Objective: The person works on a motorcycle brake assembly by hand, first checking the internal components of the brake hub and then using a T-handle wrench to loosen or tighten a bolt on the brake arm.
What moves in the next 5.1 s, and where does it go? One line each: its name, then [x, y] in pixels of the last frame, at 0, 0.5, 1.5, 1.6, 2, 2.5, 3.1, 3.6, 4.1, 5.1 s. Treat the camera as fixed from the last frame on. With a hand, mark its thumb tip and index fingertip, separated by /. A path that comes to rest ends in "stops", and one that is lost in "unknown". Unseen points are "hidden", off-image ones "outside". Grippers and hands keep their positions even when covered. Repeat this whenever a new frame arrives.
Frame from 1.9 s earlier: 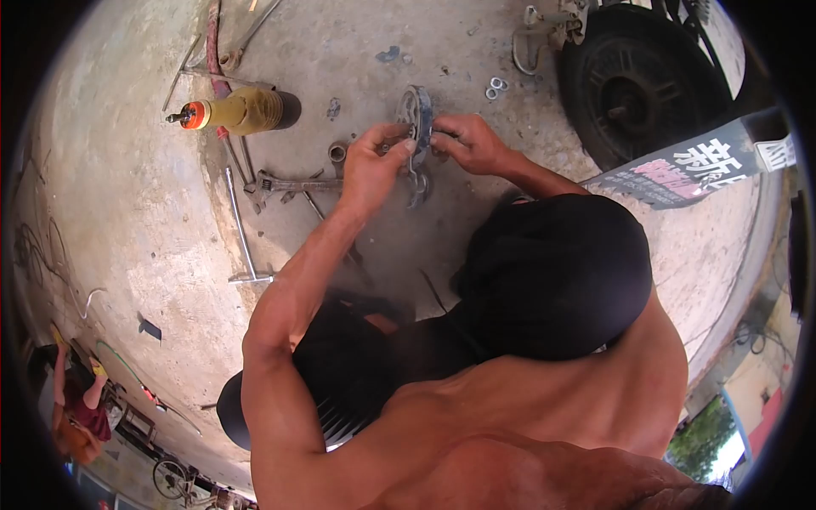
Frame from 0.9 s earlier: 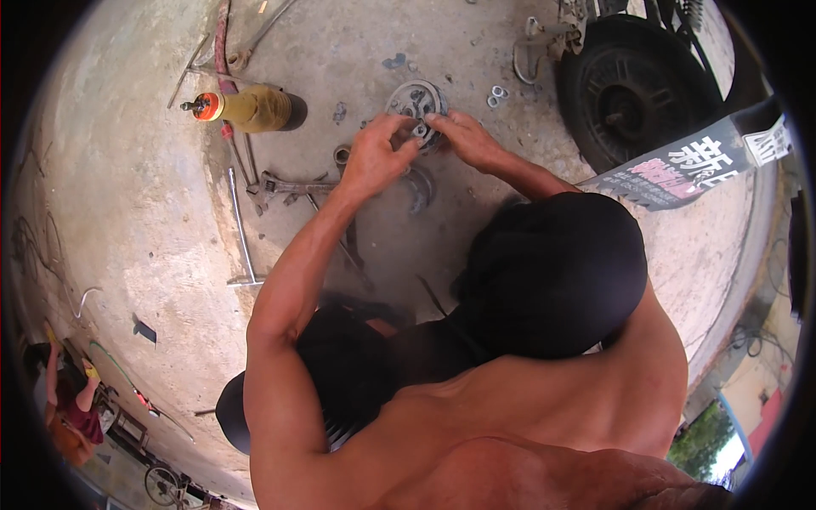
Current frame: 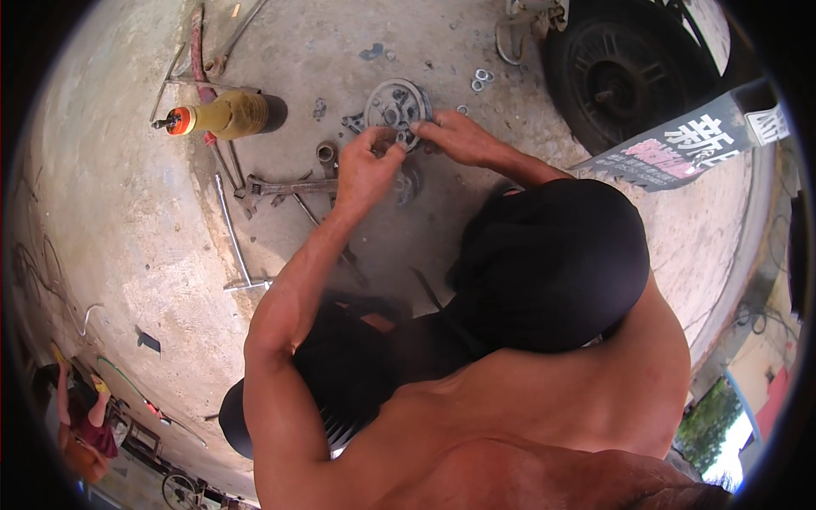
round metal brake backing plate: [396, 113] [396, 121] [388, 94] [387, 96] [389, 84] [384, 77] outside hidden hidden [30, 245]
silver brake arm lever: [394, 142] [400, 151] [381, 125] [378, 125] [379, 118] [371, 113] [286, 33] hidden hidden hidden
left hand: [402, 145]/[395, 136] [412, 151]/[399, 151] [387, 126]/[378, 114] [386, 128]/[378, 116] [384, 120]/[374, 108] [377, 113]/[368, 104] [294, 37]/[275, 24] unknown
right hand: [415, 127]/[418, 140] [420, 139]/[412, 134] [401, 114]/[402, 121] [397, 108]/[396, 118] [399, 106]/[398, 113] [391, 100]/[387, 103] [316, 20]/[314, 18] unknown

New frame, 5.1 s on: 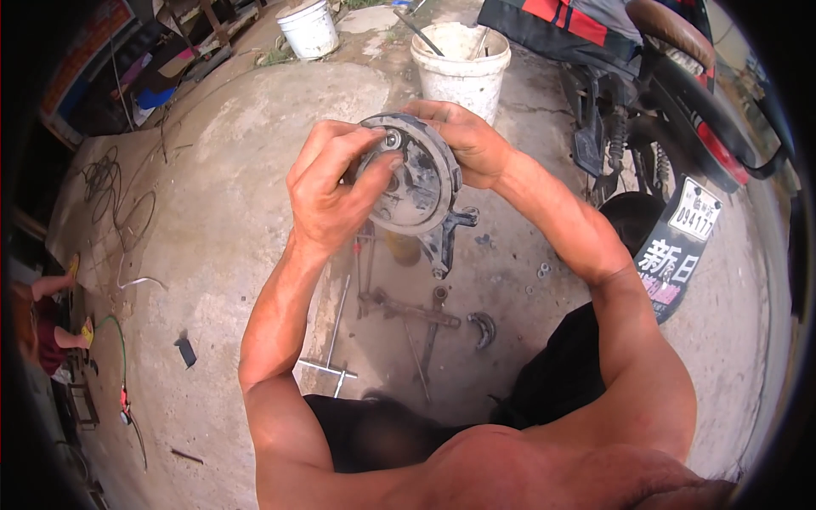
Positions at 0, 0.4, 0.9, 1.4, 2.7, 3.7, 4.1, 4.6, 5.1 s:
round metal brake backing plate: [405, 175] [402, 184] [403, 164] [419, 132] [422, 171] [416, 186] [465, 184] [487, 179] [498, 187]
silver brake arm lever: [375, 152] [344, 167] [351, 195] [368, 183] [360, 164] [371, 171] [416, 176] [439, 171] [444, 182]
left hand: [389, 155]/[379, 132] [351, 146]/[340, 125] [352, 144]/[359, 147] [356, 132]/[374, 134] [378, 176]/[372, 148] [378, 186]/[377, 145] [425, 193]/[414, 152] [447, 188]/[435, 151] [450, 203]/[435, 157]
right hand: [415, 120]/[387, 123] [405, 132]/[376, 138] [410, 119]/[390, 129] [421, 113]/[396, 119] [412, 129]/[388, 128] [424, 131]/[396, 144] [481, 132]/[447, 147] [488, 139]/[458, 146] [495, 152]/[465, 157]

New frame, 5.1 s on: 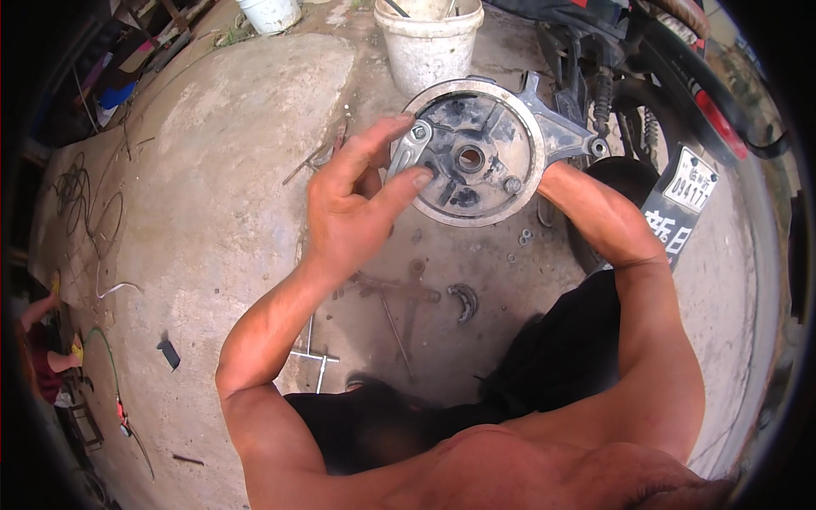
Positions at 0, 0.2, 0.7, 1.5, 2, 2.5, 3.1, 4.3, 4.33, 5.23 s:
round metal brake backing plate: [472, 154] [473, 162] [454, 177] [438, 189] [420, 191] [414, 196] [397, 175] [361, 180] [361, 177] [401, 156]
silver brake arm lever: [407, 152] [410, 154] [400, 163] [385, 166] [379, 159] [384, 166] [353, 146] [333, 218] [332, 218] [313, 164]
left hand: [415, 175]/[396, 123] [419, 181]/[408, 124] [406, 182]/[413, 132] [381, 181]/[391, 140] [368, 182]/[383, 140] [368, 186]/[387, 148] [359, 161]/[358, 123] [338, 158]/[325, 121] [336, 156]/[325, 120] [335, 127]/[339, 125]
right hand: [467, 114]/[431, 121] [472, 117]/[438, 121] [438, 127]/[421, 126] [480, 107]/[419, 127] [460, 151]/[403, 153] [423, 151]/[402, 161] [411, 140]/[387, 139] [407, 201]/[385, 152] [413, 197]/[390, 146] [428, 119]/[412, 127]

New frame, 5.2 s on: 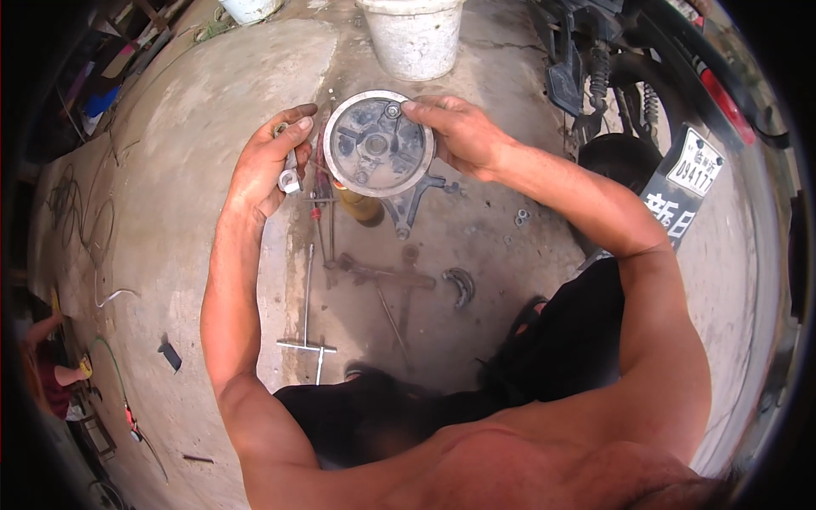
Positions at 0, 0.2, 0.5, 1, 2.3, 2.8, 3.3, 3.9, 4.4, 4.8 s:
round metal brake backing plate: [379, 144] [405, 164] [413, 171] [412, 208] [411, 242] [409, 232] [410, 231] [403, 228] [410, 250] [407, 247]
silver brake arm lever: [287, 161] [257, 177] [307, 204] [322, 180] [383, 207] [392, 199] [380, 201] [366, 200] [367, 206] [366, 198]
left hand: [306, 119]/[313, 116] [246, 136]/[267, 135] [315, 183]/[330, 189] [330, 179]/[335, 170] [374, 219]/[390, 195] [383, 217]/[391, 193] [378, 217]/[387, 187] [352, 203]/[348, 202] [359, 194]/[355, 180] [354, 191]/[350, 172]
right hand: [406, 103]/[390, 112] [424, 119]/[409, 134] [434, 127]/[420, 142] [419, 162]/[407, 179] [402, 188]/[396, 207] [404, 179]/[397, 200] [410, 206]/[397, 206] [403, 202]/[392, 204] [407, 226]/[393, 223] [405, 223]/[391, 218]

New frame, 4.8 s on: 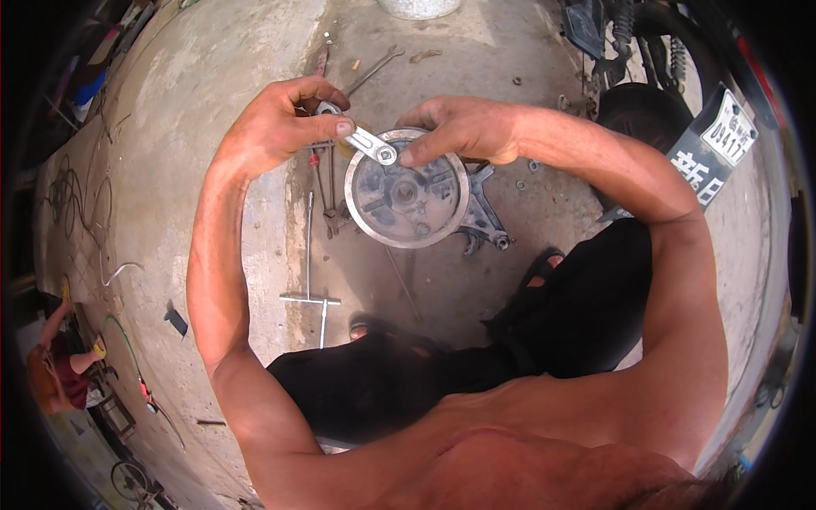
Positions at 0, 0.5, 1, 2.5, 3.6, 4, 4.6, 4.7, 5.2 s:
round metal brake backing plate: [407, 190] [413, 198] [408, 198] [419, 148] [408, 154] stops
silver brake arm lever: [360, 136] [365, 140] [363, 136] [391, 84] [378, 91] [386, 95] [380, 94] stops
left hand: [344, 130]/[341, 109] [351, 133]/[347, 106] [356, 128]/[349, 99] [306, 192]/[307, 187] [379, 128]/[377, 111] [392, 129]/[394, 114] [384, 128]/[384, 116] stops
right hand: [402, 163]/[389, 158] [405, 172]/[391, 168] [396, 168]/[389, 163] [415, 110]/[404, 117] [403, 119]/[394, 124] [410, 120]/[400, 129] [408, 117]/[399, 130] stops

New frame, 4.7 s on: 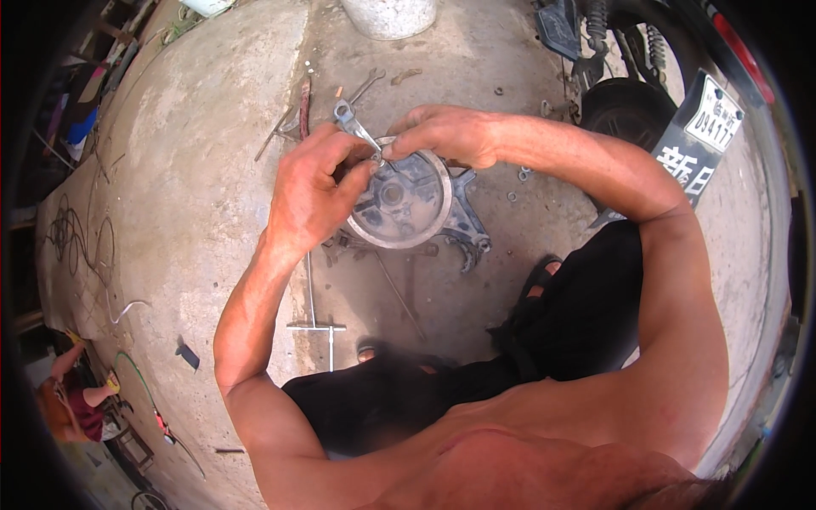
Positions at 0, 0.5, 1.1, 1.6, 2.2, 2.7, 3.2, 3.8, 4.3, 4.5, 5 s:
round metal brake backing plate: [395, 193] [395, 192] [395, 194] [391, 193] [388, 190] [391, 188] [388, 177] [399, 187] [407, 146] [451, 144] [454, 138]
silver brake arm lever: [358, 130] [357, 127] [355, 126] [354, 126] [351, 123] [358, 120] [354, 114] [363, 117] [383, 80] [427, 81] [439, 76]
small metal nut: [377, 157] [378, 156] [379, 154] [379, 152] [373, 150] [374, 150] [368, 140] [379, 147] [399, 104] [445, 101] [453, 99]
left hand: [367, 167]/[367, 154] [364, 165]/[366, 150] [369, 166]/[369, 151] [371, 167]/[369, 152] [365, 160]/[357, 151] [365, 164]/[364, 150] [348, 153]/[337, 138] [373, 157]/[369, 146] [297, 270]/[291, 267] [319, 319]/[311, 318] [317, 337]/[312, 338]
right hand: [387, 151]/[383, 164] [387, 147]/[386, 162] [386, 150]/[388, 165] [385, 150]/[384, 165] [383, 151]/[377, 157] [382, 149]/[379, 152] [378, 142]/[371, 141] [383, 136]/[378, 155] [407, 91]/[399, 110] [448, 86]/[435, 101] [459, 86]/[445, 97]

